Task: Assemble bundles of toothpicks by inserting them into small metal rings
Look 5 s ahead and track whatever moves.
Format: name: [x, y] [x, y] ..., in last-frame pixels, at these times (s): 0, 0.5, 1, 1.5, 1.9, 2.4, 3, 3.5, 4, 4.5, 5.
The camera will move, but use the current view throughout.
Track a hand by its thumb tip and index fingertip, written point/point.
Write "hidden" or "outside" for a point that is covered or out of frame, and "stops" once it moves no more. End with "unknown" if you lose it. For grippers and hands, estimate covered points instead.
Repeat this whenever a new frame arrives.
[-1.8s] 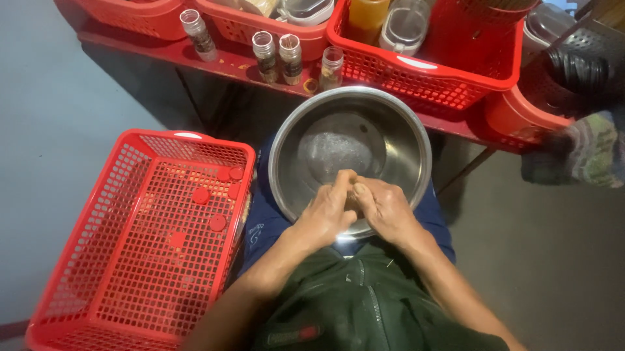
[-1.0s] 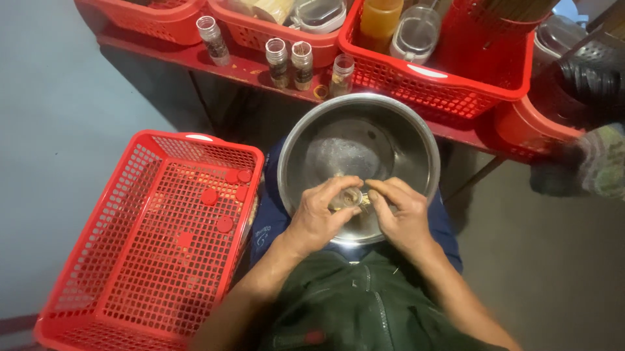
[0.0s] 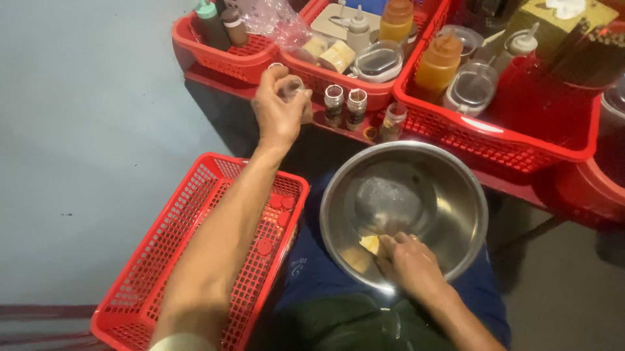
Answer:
clear toothpick jar: [290, 92] [305, 88] [312, 94] stops
clear toothpick jar: [276, 68] [276, 68] [276, 68] [273, 78] [275, 96] [338, 210] [372, 218] [372, 218] [370, 217] [371, 214] [376, 219]
bundle of toothpicks: [372, 245] [370, 243] [369, 239] [368, 239] [369, 238] [385, 231] [397, 228] [394, 229] [393, 228] [400, 235] [413, 231]
left hand: [308, 91]/[287, 70] [316, 87]/[297, 69] [290, 101]/[280, 81] [287, 85]/[267, 74] [289, 99]/[273, 83] [351, 216]/[344, 194] [397, 229]/[396, 219] [393, 228]/[390, 218] [392, 227]/[390, 218] [389, 223]/[384, 217] [387, 226]/[379, 198]
right hand: [380, 261]/[382, 245] [374, 259]/[380, 242] [372, 256]/[378, 240] [371, 253]/[379, 241] [373, 252]/[380, 241] [384, 238]/[392, 231] [397, 236]/[396, 224] [400, 233]/[392, 231] [400, 230]/[394, 223] [410, 237]/[409, 235] [421, 233]/[420, 232]

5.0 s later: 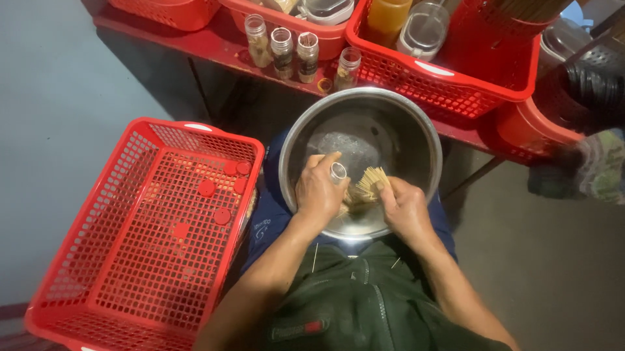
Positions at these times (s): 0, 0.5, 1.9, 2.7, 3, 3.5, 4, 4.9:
clear toothpick jar: [336, 175] [348, 183] [351, 191] [355, 195] [361, 197] [366, 201] [364, 202] [356, 196]
bundle of toothpicks: [372, 183] [364, 184] [358, 193] [358, 190] [360, 197] [348, 205] [336, 213] [338, 208]
left hand: [348, 181]/[338, 153] [350, 195]/[349, 175] [348, 193]/[352, 148] [352, 204]/[352, 157] [355, 207]/[356, 190] [371, 211]/[366, 189] [376, 211]/[365, 195] [369, 205]/[363, 191]
right hand: [380, 185]/[378, 184] [372, 184]/[368, 181] [366, 194]/[358, 176] [363, 178]/[363, 175] [370, 171]/[369, 171] [374, 164]/[376, 170] [375, 170]/[377, 184] [364, 176]/[361, 177]

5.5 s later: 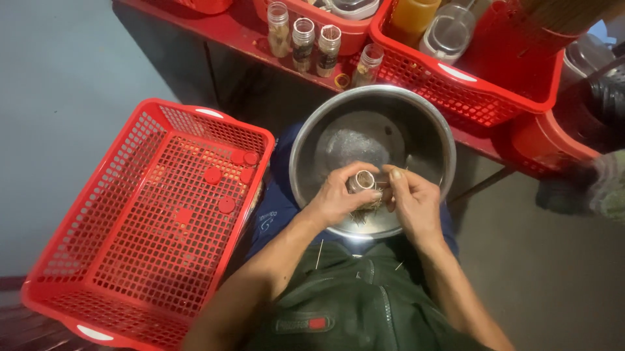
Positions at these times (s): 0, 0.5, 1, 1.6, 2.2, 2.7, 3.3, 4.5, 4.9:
clear toothpick jar: [361, 183] [366, 182] [364, 185] [364, 189] [348, 169] [341, 164] [349, 171] stops
left hand: [377, 195]/[377, 173] [373, 194]/[370, 156] [366, 196]/[373, 173] [366, 200]/[373, 177] [363, 178]/[356, 158] [358, 175]/[352, 154] [360, 185]/[357, 157] [362, 182]/[355, 158] [360, 181]/[351, 158]
right hand: [394, 171]/[383, 170] [387, 178]/[381, 172] [378, 185]/[374, 174] [371, 195]/[368, 183] [368, 200]/[365, 182] [332, 251]/[317, 240] [330, 245]/[329, 242] [384, 195]/[386, 186] [352, 210]/[354, 196]

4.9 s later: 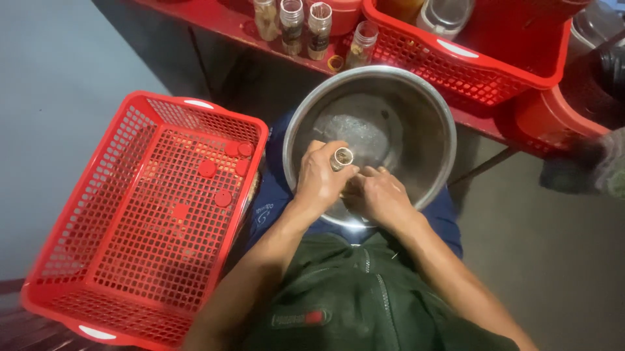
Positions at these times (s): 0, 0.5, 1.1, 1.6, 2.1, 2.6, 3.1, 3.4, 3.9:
clear toothpick jar: [341, 160] [344, 163] [349, 173] [351, 176] [232, 158] [181, 186] [190, 193] stops
bundle of toothpicks: [353, 191] [359, 179] [365, 164] [372, 162] [349, 175] [342, 180] [355, 167] [373, 169] [372, 175]
left hand: [355, 168]/[345, 144] [355, 171]/[345, 147] [352, 186]/[347, 164] [353, 190]/[348, 164] [268, 164]/[245, 144] [207, 186]/[190, 180] [210, 168]/[185, 149] [362, 177]/[345, 156] [361, 167]/[352, 151]
right hand: [349, 199]/[350, 184] [346, 195]/[354, 192] [366, 173]/[377, 159] [372, 165]/[378, 151] [362, 175]/[369, 159] [358, 178]/[363, 164] [363, 173]/[369, 157] [371, 177]/[374, 161] [363, 187]/[368, 160]

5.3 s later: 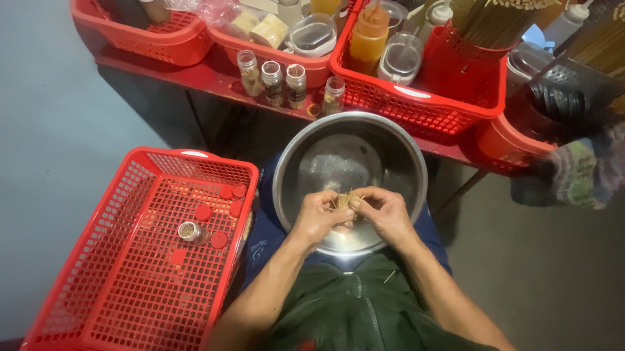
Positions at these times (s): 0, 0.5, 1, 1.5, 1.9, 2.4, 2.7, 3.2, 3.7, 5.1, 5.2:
clear toothpick jar: [333, 96] [333, 96] [333, 96] [333, 96] [333, 96] [333, 96] [333, 96] [333, 96] [333, 96] [318, 100] [309, 95]
bundle of toothpicks: [345, 202] [343, 201] [335, 193] [338, 187] [332, 188] [328, 187] [328, 187] [332, 197] [369, 204] stops
left hand: [351, 211]/[351, 206] [352, 206]/[354, 200] [339, 188]/[344, 194] [340, 192]/[350, 189] [337, 188]/[348, 190] [334, 189]/[346, 190] [337, 191]/[348, 193] [337, 197]/[347, 201] [344, 205]/[336, 202] [317, 98]/[312, 88] [312, 94]/[306, 88]
right hand: [354, 202]/[351, 197] [355, 197]/[351, 197] [351, 191]/[350, 193] [345, 190]/[351, 180] [349, 185]/[351, 189] [340, 187]/[346, 197] [338, 188]/[346, 196] [351, 188]/[357, 200] [378, 179]/[379, 197] stops

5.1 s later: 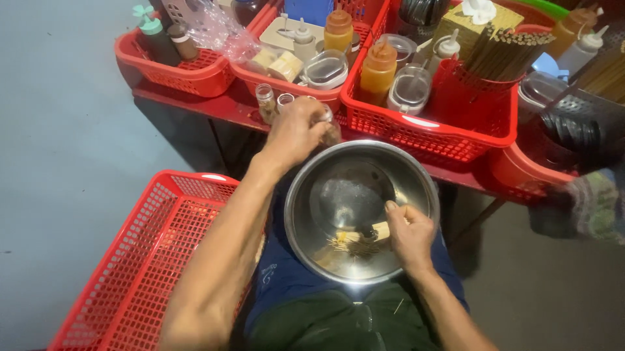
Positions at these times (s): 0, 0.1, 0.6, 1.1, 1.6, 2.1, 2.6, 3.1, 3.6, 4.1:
clear toothpick jar: [328, 128] [319, 124] [326, 183] [365, 241] [362, 243] [354, 244] [355, 240] [351, 237] [344, 227] [346, 227]
bundle of toothpicks: [381, 231] [381, 231] [379, 232] [383, 230] [380, 232] [365, 242] [364, 234] [362, 233] [347, 221] [347, 214]
left hand: [326, 127]/[321, 118] [320, 124]/[315, 118] [309, 166]/[310, 147] [370, 257]/[371, 231] [367, 261]/[368, 230] [362, 258]/[360, 231] [359, 255]/[358, 220] [354, 247]/[355, 219] [350, 237]/[346, 208] [345, 231]/[345, 199]
right hand: [391, 205]/[388, 224] [389, 205]/[388, 223] [387, 206]/[389, 225] [393, 204]/[391, 222] [388, 206]/[388, 226] [372, 218]/[377, 230] [361, 224]/[366, 232] [366, 224]/[364, 225] [372, 218]/[361, 217] [351, 239]/[346, 217]

